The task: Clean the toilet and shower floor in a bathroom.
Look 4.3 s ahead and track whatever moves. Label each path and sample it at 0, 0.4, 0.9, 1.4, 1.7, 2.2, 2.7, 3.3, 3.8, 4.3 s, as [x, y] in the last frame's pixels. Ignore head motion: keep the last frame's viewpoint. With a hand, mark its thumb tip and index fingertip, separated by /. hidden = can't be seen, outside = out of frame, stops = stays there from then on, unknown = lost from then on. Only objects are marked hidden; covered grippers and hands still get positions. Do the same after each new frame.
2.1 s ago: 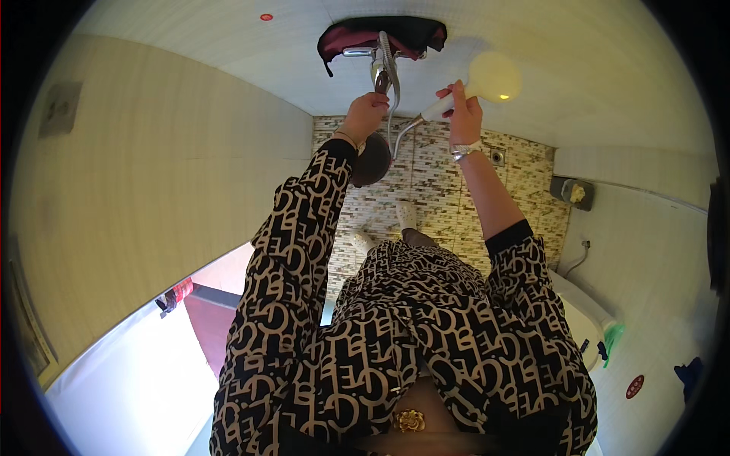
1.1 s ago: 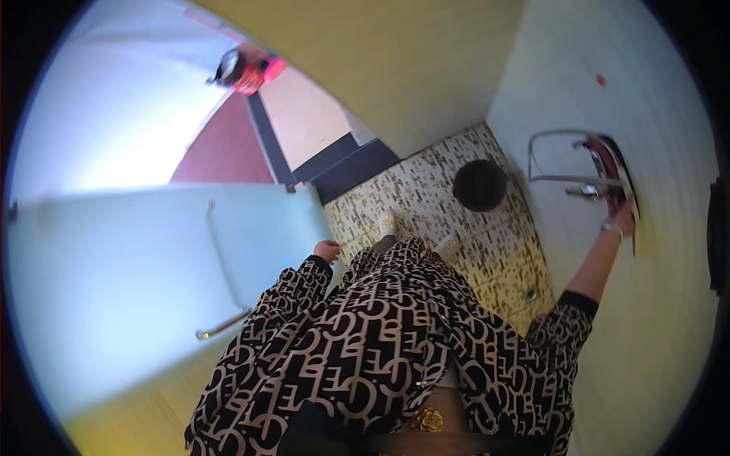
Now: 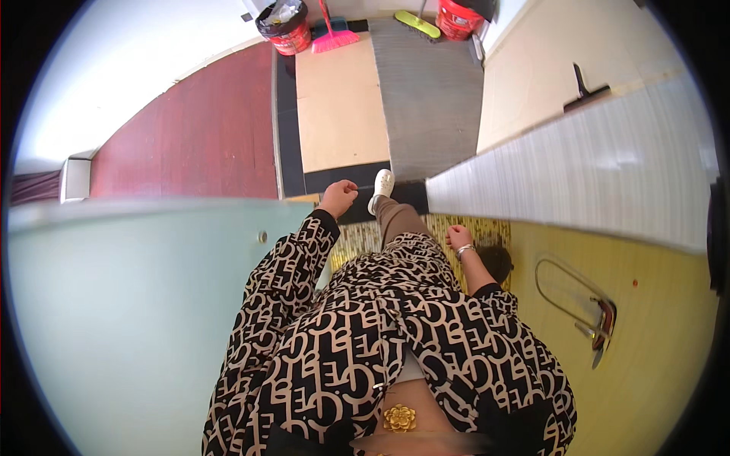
pink broom with red handle: [332, 34] [332, 34] [332, 34] [332, 34] [332, 34] outside outside [357, 133] [349, 182] [395, 218]
left hand: [355, 194]/[353, 191] [290, 152]/[289, 152] [271, 88]/[271, 89] outside outside outside outside [293, 58]/[307, 73] [396, 82]/[404, 91] [412, 170]/[417, 175]
right hand: [447, 228]/[446, 232] [422, 155]/[421, 160] [432, 105]/[430, 110] [411, 93]/[409, 97] [418, 41]/[416, 46] [320, 113]/[317, 115] [333, 58]/[330, 63] [356, 118]/[355, 114] [270, 145]/[275, 153] [331, 187]/[332, 190]

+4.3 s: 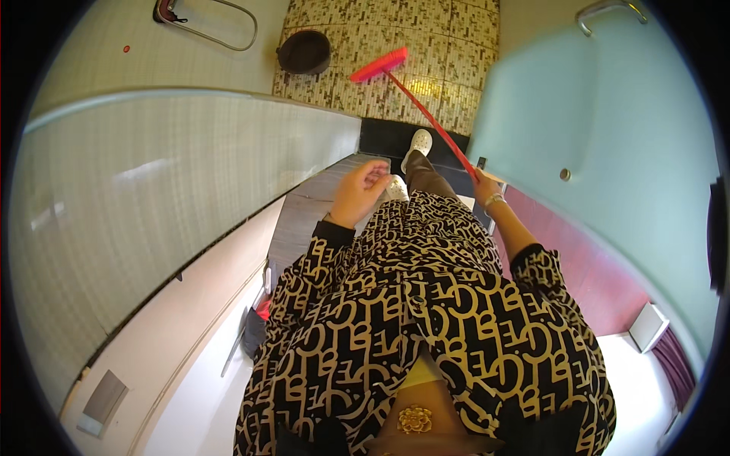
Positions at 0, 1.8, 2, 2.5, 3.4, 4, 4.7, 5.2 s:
pink broom with red handle: [424, 111] [419, 91] [434, 87] [421, 64] [376, 47] [385, 99] [409, 129] [415, 89]
left hand: [388, 180]/[385, 169] [187, 10]/[178, 10] [202, 10]/[199, 10] [241, 19]/[235, 16] [359, 114]/[356, 112] [378, 150]/[374, 144] [358, 175]/[354, 171] [460, 190]/[468, 151]
right hand: [475, 178]/[475, 174] [460, 194]/[463, 182] [485, 208]/[487, 198] [467, 157]/[471, 150] [430, 121]/[430, 111] [455, 177]/[450, 163] [463, 213]/[464, 203] [419, 158]/[415, 151]

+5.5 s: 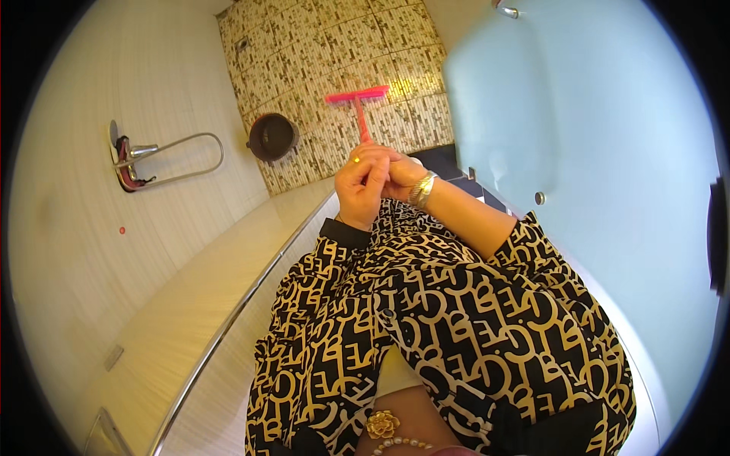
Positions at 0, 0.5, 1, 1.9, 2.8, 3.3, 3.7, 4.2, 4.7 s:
pink broom with red handle: [363, 125] [402, 105] [376, 58] outside outside outside outside outside outside
left hand: [385, 162]/[387, 173] [446, 147]/[415, 161] [314, 41]/[308, 64] outside outside outside outside outside outside
right hand: [366, 164]/[357, 158] [381, 115]/[392, 115] [351, 82]/[359, 81] [313, 18]/[317, 17] outside outside/[288, 1] [328, 8]/[330, 8] [280, 7]/[288, 6] [240, 24]/[247, 23]

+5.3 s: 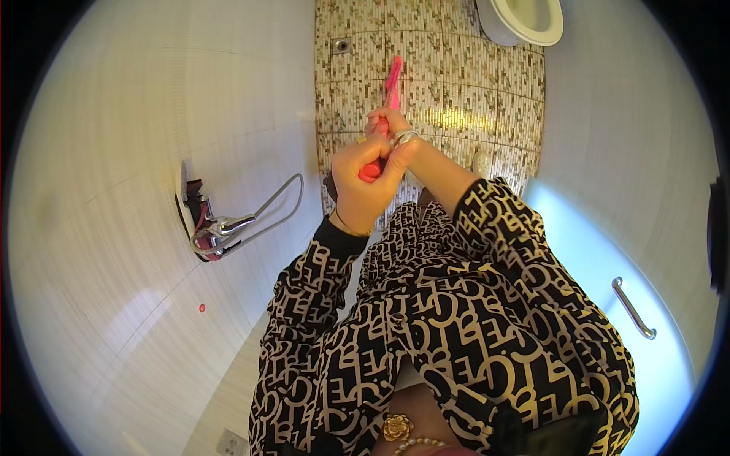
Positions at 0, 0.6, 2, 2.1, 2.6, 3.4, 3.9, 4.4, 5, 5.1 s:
pink broom with red handle: [388, 107] [376, 93] [449, 21] [438, 8] [464, 11] outside outside outside outside outside
left hand: [398, 147]/[392, 154] [411, 140]/[392, 152] [453, 15]/[448, 19] [466, 4]/[462, 4] outside outside outside outside outside unknown
right hand: [369, 117]/[380, 121] [368, 101]/[379, 104] [416, 53]/[423, 55] [411, 40]/[417, 41] [429, 45]/[430, 46] [369, 41]/[376, 39] [408, 9]/[414, 9] outside outside outside

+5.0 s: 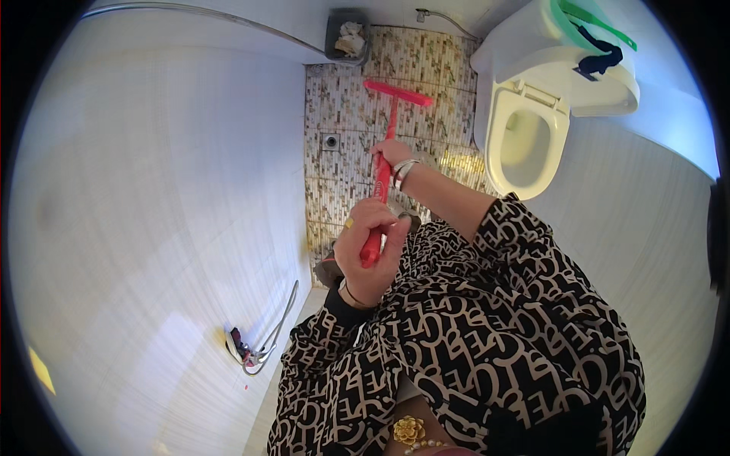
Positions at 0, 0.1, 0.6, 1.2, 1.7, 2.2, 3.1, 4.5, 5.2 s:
pink broom with red handle: [390, 132] [407, 117] [404, 114] [336, 148] [317, 154] [356, 165] [423, 109] [351, 221] [322, 258]
left hand: [397, 212]/[395, 207] [417, 208]/[408, 203] [383, 206]/[382, 210] [342, 229]/[343, 235] [320, 233]/[320, 235] [369, 274]/[356, 274] [416, 206]/[406, 208] [345, 318]/[339, 320] [320, 338]/[313, 339]
right hand: [379, 144]/[372, 150] [388, 132]/[385, 138] [370, 146]/[371, 151] [338, 174]/[342, 175] [325, 175]/[332, 175] [363, 177]/[362, 184] [398, 124]/[394, 132] [350, 211]/[352, 214] [324, 242]/[333, 242]

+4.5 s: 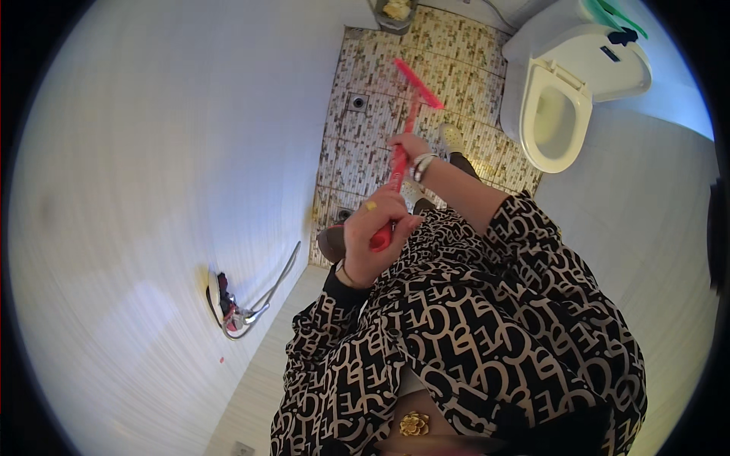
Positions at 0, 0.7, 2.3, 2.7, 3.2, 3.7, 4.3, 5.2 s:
pink broom with red handle: [409, 123] [367, 165] [340, 90] [329, 139] [312, 203] [317, 204] [314, 158] [334, 118]
left hand: [414, 212]/[406, 215] [365, 255]/[353, 258] [340, 153]/[339, 159] [381, 201]/[368, 201] [364, 191]/[357, 211] [345, 205]/[348, 224] [353, 175]/[348, 199] [406, 147]/[389, 166]
right hand: [389, 140]/[392, 144] [356, 171]/[367, 171] [344, 127]/[344, 128] [352, 166]/[360, 176] [336, 209]/[341, 211] [338, 206]/[343, 209] [337, 167]/[342, 170] [354, 134]/[362, 136]

